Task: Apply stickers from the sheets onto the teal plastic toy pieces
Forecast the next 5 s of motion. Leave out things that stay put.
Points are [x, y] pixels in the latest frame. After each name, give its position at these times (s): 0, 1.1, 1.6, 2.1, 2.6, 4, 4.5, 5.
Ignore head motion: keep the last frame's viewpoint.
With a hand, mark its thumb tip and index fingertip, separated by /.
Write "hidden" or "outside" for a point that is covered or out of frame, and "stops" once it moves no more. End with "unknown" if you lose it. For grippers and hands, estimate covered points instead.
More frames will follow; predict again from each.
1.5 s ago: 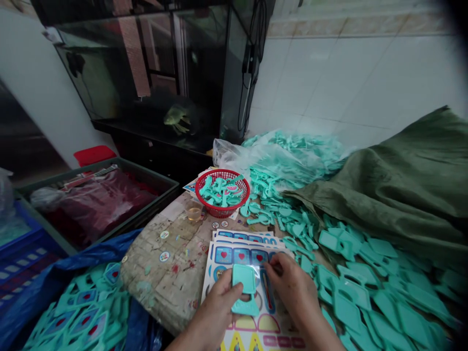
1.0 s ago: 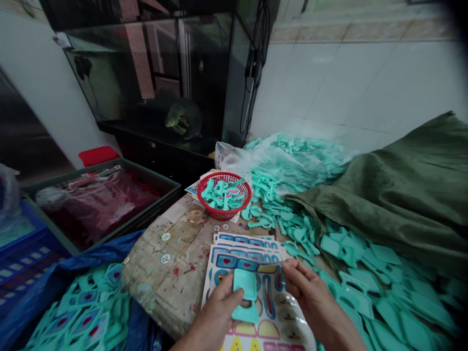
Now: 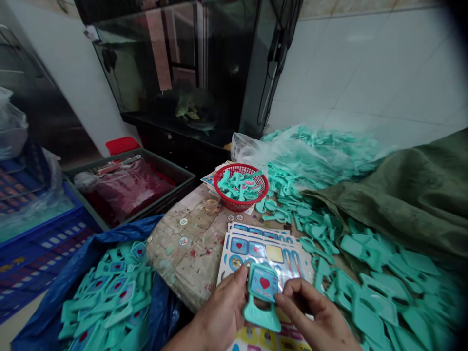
teal plastic toy monitor piece: [263, 295] [266, 307] [262, 309] [257, 308] [225, 274] [193, 243] stops
blue heart sticker: [264, 283] [268, 291] [264, 294] [258, 295] [226, 263] [193, 237] stops
left hand: [246, 265]/[269, 270] [251, 273]/[270, 282] [269, 294]/[274, 292] [258, 287]/[264, 287] [219, 250]/[217, 248] [240, 260]/[243, 255] [240, 258]/[244, 255] [243, 260]/[246, 256]
right hand: [278, 293]/[285, 303] [281, 302]/[290, 310] [272, 309]/[281, 319] [264, 307]/[273, 286] [307, 263]/[295, 269] [274, 244]/[269, 248] [274, 249]/[272, 255] [266, 250]/[273, 257]

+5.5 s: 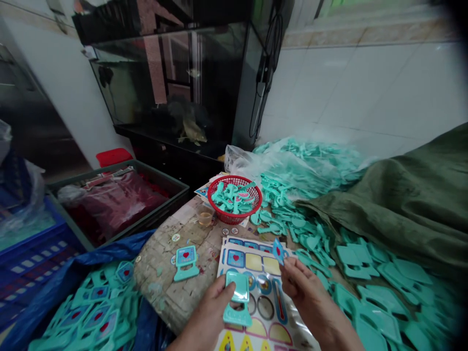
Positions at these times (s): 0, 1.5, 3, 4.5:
teal plastic toy monitor piece: [237, 297] [243, 312] [197, 264] [197, 264]
teal plastic toy monitor piece: hidden hidden [356, 258] [225, 296]
blue heart sticker: [279, 252] [243, 296] [195, 256] [195, 256]
left hand: [239, 282]/[243, 278] [232, 287]/[244, 278] [183, 252]/[180, 244] [226, 287]/[231, 275]
right hand: [282, 262]/[286, 276] [253, 301]/[264, 313] [352, 264]/[355, 264] [250, 262]/[249, 268]

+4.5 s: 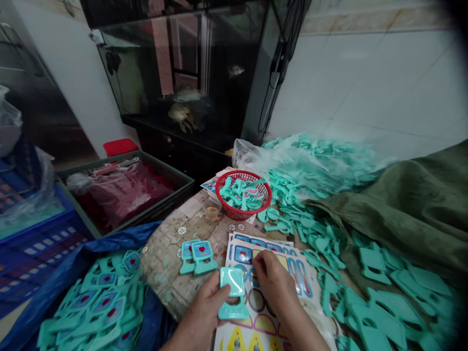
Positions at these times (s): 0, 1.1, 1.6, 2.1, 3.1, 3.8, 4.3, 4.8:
teal plastic toy monitor piece: [233, 292] [234, 294] [234, 295] [243, 310] [242, 311] [240, 315] [238, 323] [236, 318]
blue heart sticker: [243, 254] [243, 255] [265, 264] [245, 296] [242, 294] [241, 299] [239, 304] [237, 301]
left hand: [234, 283]/[238, 272] [237, 286]/[240, 274] [237, 288]/[241, 275] [225, 278]/[249, 277] [225, 283]/[245, 275] [241, 299]/[249, 283] [236, 298]/[249, 290] [235, 295]/[247, 290]
right hand: [257, 259]/[256, 265] [253, 260]/[259, 267] [276, 275]/[278, 284] [259, 305]/[268, 314] [258, 303]/[266, 312] [253, 310]/[261, 318] [252, 314]/[260, 326] [256, 316]/[261, 301]

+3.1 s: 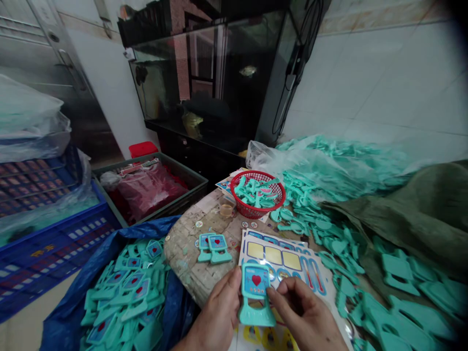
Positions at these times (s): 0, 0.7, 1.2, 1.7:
teal plastic toy monitor piece: [256, 293] [254, 297] [252, 304] [251, 299]
left hand: [241, 266]/[259, 262] [256, 281]/[263, 270] [251, 281]/[263, 276] [251, 277]/[261, 275]
right hand: [271, 289]/[278, 299] [266, 295]/[273, 304] [265, 297]/[273, 311] [269, 300]/[274, 289]

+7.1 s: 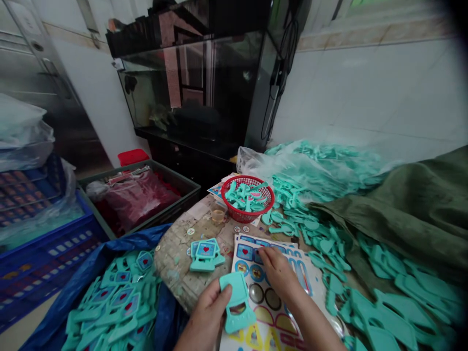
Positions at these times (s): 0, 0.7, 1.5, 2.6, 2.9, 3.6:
teal plastic toy monitor piece: [236, 301] [235, 295] [236, 295] [238, 309] [239, 309] [239, 313]
blue heart sticker: [245, 252] [244, 252] [258, 253] [239, 295] stops
left hand: [235, 284]/[242, 277] [235, 280]/[242, 278] [237, 279]/[243, 284] [223, 273]/[248, 273] [223, 274]/[247, 274] [237, 291]/[247, 282]
right hand: [261, 250]/[255, 255] [261, 254]/[258, 258] [264, 240]/[270, 255] [249, 301]/[260, 307] stops

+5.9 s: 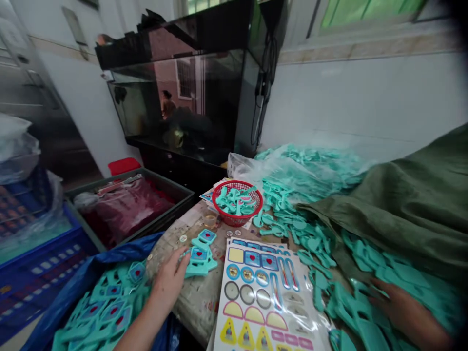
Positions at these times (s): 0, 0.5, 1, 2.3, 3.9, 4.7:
teal plastic toy monitor piece: hidden hidden [247, 286] [236, 297] [238, 309] [234, 311]
blue heart sticker: [252, 258] [252, 258] [252, 258] [258, 257] [239, 295] [235, 300]
left hand: [190, 253]/[192, 247] [191, 273]/[195, 265] [239, 294]/[242, 277] [238, 280]/[243, 280] [224, 277]/[242, 278] [236, 295]/[242, 297]

